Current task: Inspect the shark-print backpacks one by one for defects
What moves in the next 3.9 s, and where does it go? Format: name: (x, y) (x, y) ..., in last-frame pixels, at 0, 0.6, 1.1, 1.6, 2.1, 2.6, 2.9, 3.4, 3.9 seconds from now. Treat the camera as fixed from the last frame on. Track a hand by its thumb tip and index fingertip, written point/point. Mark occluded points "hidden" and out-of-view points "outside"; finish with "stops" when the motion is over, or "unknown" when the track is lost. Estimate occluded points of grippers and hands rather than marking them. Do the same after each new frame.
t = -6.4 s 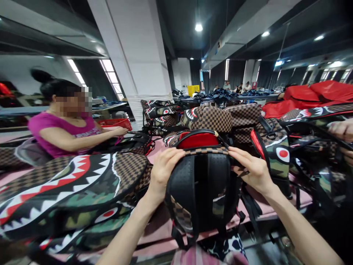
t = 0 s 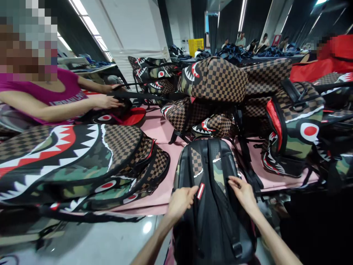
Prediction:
shark-print checkered camo backpack: (212, 202) (212, 197) (204, 181) (224, 192) (222, 218) (215, 211) (216, 211) (219, 206) (219, 204)
left hand: (197, 186)/(194, 200) (183, 153)/(184, 155) unknown
right hand: (231, 181)/(229, 178) (239, 173)/(240, 170) (242, 179)/(240, 175) (256, 189)/(250, 189) (259, 164)/(254, 164) (244, 164)/(240, 161) (257, 161)/(255, 165) (252, 163)/(251, 158) (246, 161)/(245, 156)

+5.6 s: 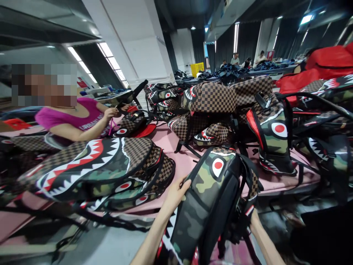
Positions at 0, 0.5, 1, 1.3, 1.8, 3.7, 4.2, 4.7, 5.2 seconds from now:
shark-print checkered camo backpack: (208, 206) (199, 209) (213, 209) (211, 209) (212, 207) (208, 215) (207, 227) (202, 236) (212, 207)
small dark thread snips: hidden hidden hidden hidden hidden (265, 221) (341, 216) (283, 178) (250, 189)
left hand: (188, 180)/(189, 175) (177, 170)/(180, 172) (176, 187)/(179, 184) (184, 186)/(187, 182) (179, 178)/(182, 180) (172, 225)/(173, 223) unknown

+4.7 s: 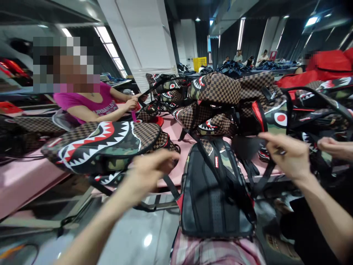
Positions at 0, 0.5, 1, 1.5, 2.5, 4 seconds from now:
shark-print checkered camo backpack: (215, 190) (217, 182) (214, 188) (215, 190) (212, 176) (214, 192)
small dark thread snips: (281, 151) (251, 170) hidden hidden hidden hidden
left hand: (178, 183)/(183, 179) (220, 162)/(218, 164) (212, 182)/(208, 179) (206, 178)/(202, 180) (202, 168)/(205, 168) (208, 168)/(211, 169)
right hand: (262, 156)/(256, 146) (244, 171)/(240, 166) (225, 179)/(225, 170) (229, 180)/(229, 173) (216, 175)/(211, 177) (226, 171)/(219, 167)

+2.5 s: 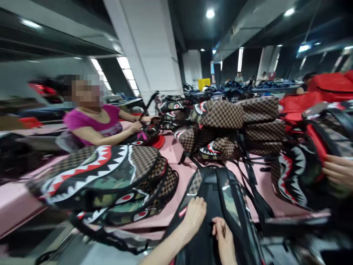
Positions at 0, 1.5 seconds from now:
shark-print checkered camo backpack: (212, 221) (215, 247)
left hand: (200, 208)/(203, 207) (207, 208)/(211, 209)
right hand: (216, 221)/(210, 221) (229, 210)/(221, 205)

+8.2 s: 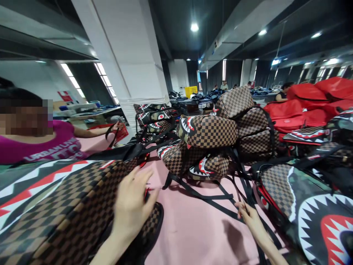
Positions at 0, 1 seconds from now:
small dark thread snips: (243, 205) (253, 184)
left hand: (166, 177)/(163, 161) (193, 135)/(190, 138)
right hand: (239, 204)/(234, 205) (244, 183)/(241, 183)

